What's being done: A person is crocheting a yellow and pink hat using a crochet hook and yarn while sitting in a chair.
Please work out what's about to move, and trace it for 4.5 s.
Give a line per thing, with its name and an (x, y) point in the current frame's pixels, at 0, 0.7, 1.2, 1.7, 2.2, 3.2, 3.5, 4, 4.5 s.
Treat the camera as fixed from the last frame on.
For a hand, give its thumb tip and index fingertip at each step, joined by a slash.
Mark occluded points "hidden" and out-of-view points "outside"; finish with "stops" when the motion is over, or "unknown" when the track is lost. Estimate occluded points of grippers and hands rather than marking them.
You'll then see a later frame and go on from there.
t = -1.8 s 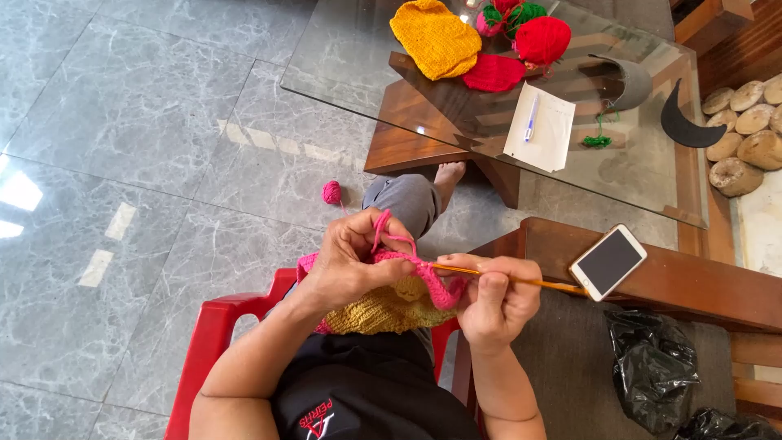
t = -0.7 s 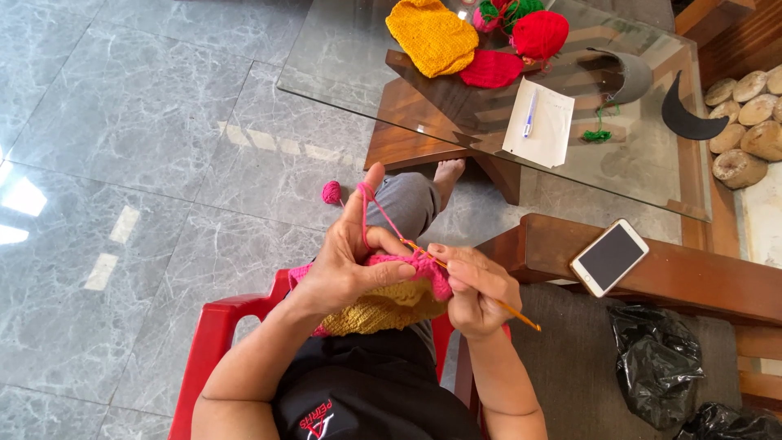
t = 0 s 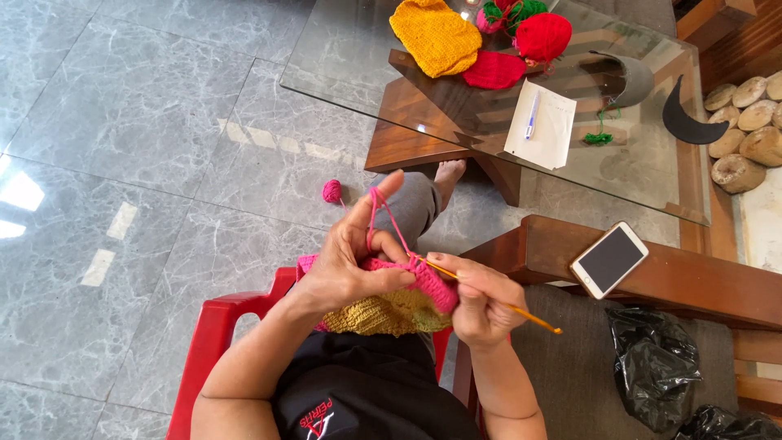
orange crochet hook: (486, 293) (486, 283) (469, 282) (478, 264) (475, 274) (486, 255) (493, 274) (471, 263) (476, 248)
left hand: (414, 286)/(396, 177) (418, 275)/(406, 187) (435, 274)/(391, 181) (428, 283)/(383, 175) (436, 277)/(378, 169) (410, 285)/(417, 199) (403, 276)/(423, 208) (427, 260)/(382, 177) (409, 248)/(355, 162)
right hand: (469, 289)/(461, 277) (475, 282)/(463, 275) (450, 276)/(448, 266) (474, 261)/(464, 254) (463, 269)/(457, 260) (495, 251)/(481, 253) (491, 274)/(480, 269) (453, 259)/(452, 255) (464, 240)/(457, 235)

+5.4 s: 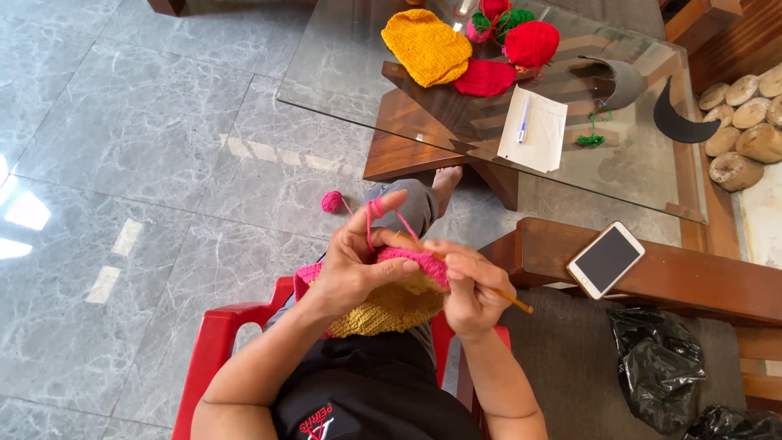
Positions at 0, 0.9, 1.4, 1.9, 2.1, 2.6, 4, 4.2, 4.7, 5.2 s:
orange crochet hook: (472, 275) (477, 257) (431, 283) (487, 278) (453, 262) (440, 277) (443, 272) (463, 292) (484, 293) (478, 264)
left hand: (420, 270)/(401, 193) (402, 264)/(401, 220) (415, 263)/(400, 208) (403, 262)/(400, 240) (415, 268)/(404, 215) (413, 266)/(353, 188) (410, 262)/(388, 190) (399, 262)/(387, 192) (402, 287)/(407, 214) (414, 267)/(404, 206)
right hand: (448, 266)/(445, 256) (480, 255)/(466, 255) (417, 275)/(413, 273) (482, 275)/(462, 273) (436, 259)/(435, 257) (420, 267)/(418, 264) (421, 270)/(421, 263) (444, 286)/(441, 274) (477, 291)/(470, 284) (470, 261)/(463, 260)

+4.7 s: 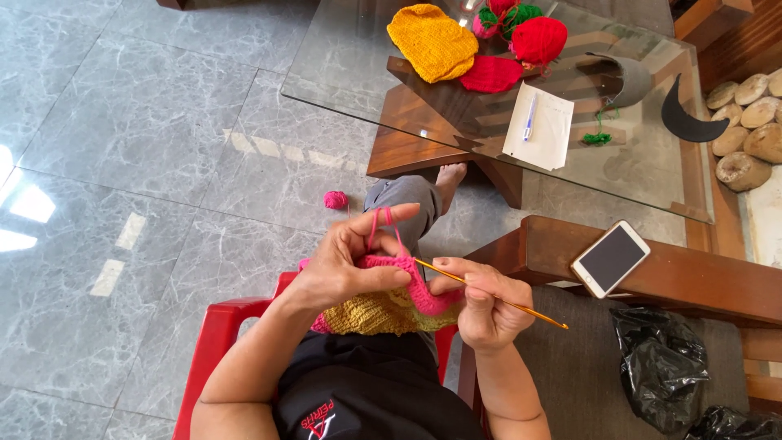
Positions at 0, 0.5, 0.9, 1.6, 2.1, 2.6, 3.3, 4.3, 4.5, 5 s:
orange crochet hook: (489, 292) (483, 263) (495, 247) (471, 278) (472, 264) (482, 260) (434, 284) (480, 259) (492, 263) (448, 274)
left hand: (407, 285)/(412, 211) (418, 264)/(409, 203) (383, 233)/(383, 250) (423, 280)/(406, 198) (422, 268)/(409, 200) (408, 272)/(408, 217) (422, 267)/(414, 213) (404, 249)/(406, 239) (379, 223)/(371, 229) (433, 266)/(385, 191)
right hand: (482, 290)/(475, 283) (476, 259)/(468, 258) (497, 242)/(484, 244) (460, 275)/(455, 268) (459, 258)/(454, 248) (487, 256)/(471, 257) (420, 267)/(420, 275) (485, 253)/(468, 254) (501, 258)/(485, 260) (447, 285)/(440, 280)

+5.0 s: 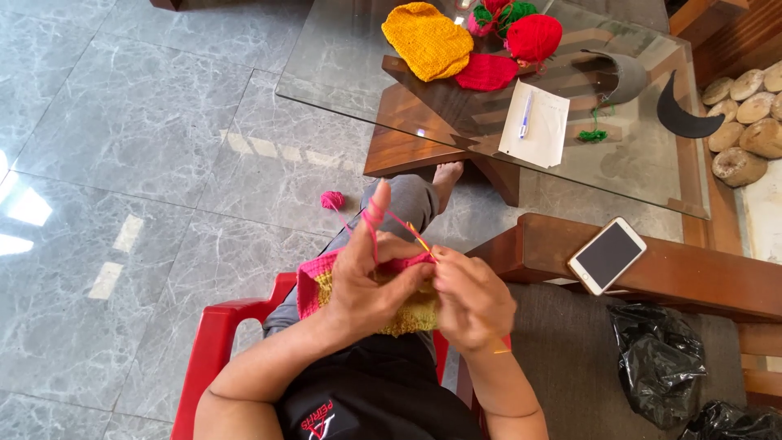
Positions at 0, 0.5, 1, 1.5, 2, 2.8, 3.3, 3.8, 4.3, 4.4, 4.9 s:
orange crochet hook: (446, 271) (484, 301) (473, 271) (492, 271) (502, 280) (641, 319) (615, 287) (526, 260) (498, 257) stops
yellow and pink crocheted hat: (393, 306) (384, 302) (389, 306) (395, 299) (393, 297) (493, 294) (474, 274) (421, 291) (417, 301) stops
small pink yarn ball: (332, 200) (332, 200) (332, 200) hidden hidden hidden hidden (313, 157) stops
left hand: (430, 264)/(381, 189) (403, 278)/(399, 205) (425, 278)/(409, 201) (359, 298)/(352, 156) (340, 223)/(350, 209) unknown
right hand: (445, 283)/(438, 278) (474, 304)/(462, 288) (463, 271)/(454, 259) (504, 271)/(487, 265) (501, 282)/(489, 273) (655, 318)/(632, 311) (613, 287)/(597, 282) (531, 256)/(512, 253) (500, 249)/(485, 252) (507, 247)/(491, 251) (508, 254)/(491, 256)

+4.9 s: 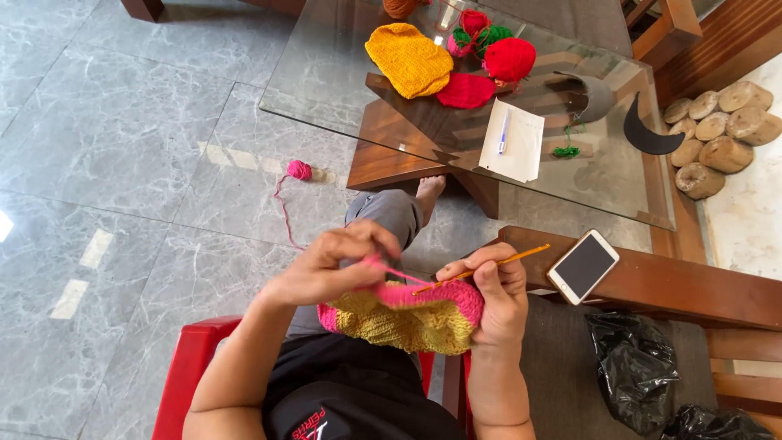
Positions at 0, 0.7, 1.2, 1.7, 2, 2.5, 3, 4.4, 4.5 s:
orange crochet hook: (481, 269) (452, 283) (451, 280) (472, 300) (482, 315) (482, 313) (448, 281) (482, 275) (480, 279)
yellow and pink crocheted hat: (401, 315) (399, 305) (394, 305) (396, 303) (385, 312) (386, 313) (389, 311) (399, 312) (404, 311)
left hand: (385, 262)/(387, 273) (431, 283)/(397, 208) (413, 290)/(401, 214) (409, 278)/(408, 223) (399, 285)/(410, 242) (399, 293)/(418, 247) (422, 285)/(415, 234) (368, 252)/(396, 236) (396, 284)/(402, 216)
right hand: (487, 264)/(471, 265) (435, 282)/(434, 276) (448, 283)/(436, 271) (466, 304)/(456, 284) (477, 318)/(462, 301) (475, 318)/(465, 303) (438, 280)/(434, 275) (485, 272)/(468, 271) (479, 275)/(465, 273)

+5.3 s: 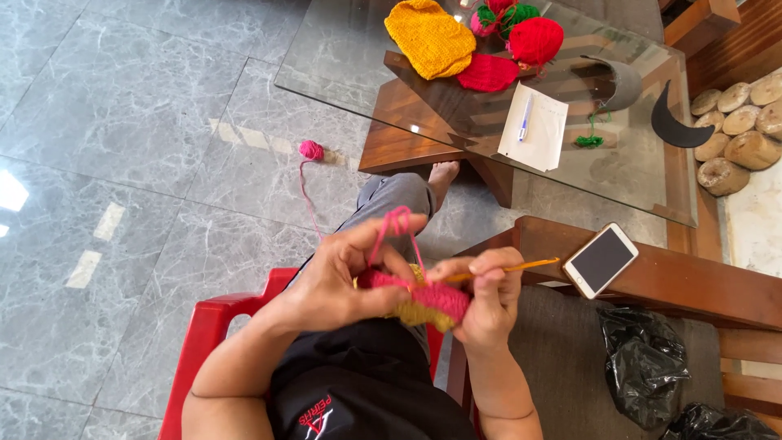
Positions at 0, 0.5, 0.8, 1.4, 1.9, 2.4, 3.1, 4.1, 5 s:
orange crochet hook: (491, 273) (492, 252) (487, 246) (493, 260) (448, 282) (490, 260) (522, 249) (503, 248) (553, 288)
yellow and pink crocheted hat: (413, 301) (411, 294) (411, 294) (410, 293) (402, 291) (403, 295) (424, 282) (419, 286) (402, 291)
left hand: (411, 301)/(421, 219) (415, 279)/(426, 206) (416, 277)/(425, 199) (414, 271)/(424, 205) (427, 262)/(426, 204) (424, 272)/(420, 235) (321, 223)/(324, 234) (364, 249)/(328, 260) (484, 316)/(503, 141)
right hand: (503, 271)/(481, 268) (496, 244)/(480, 246) (495, 238)/(478, 239) (491, 254)/(477, 253) (432, 279)/(434, 273) (488, 260)/(470, 258) (532, 243)/(515, 248) (513, 241)/(499, 247) (561, 295)/(537, 278)

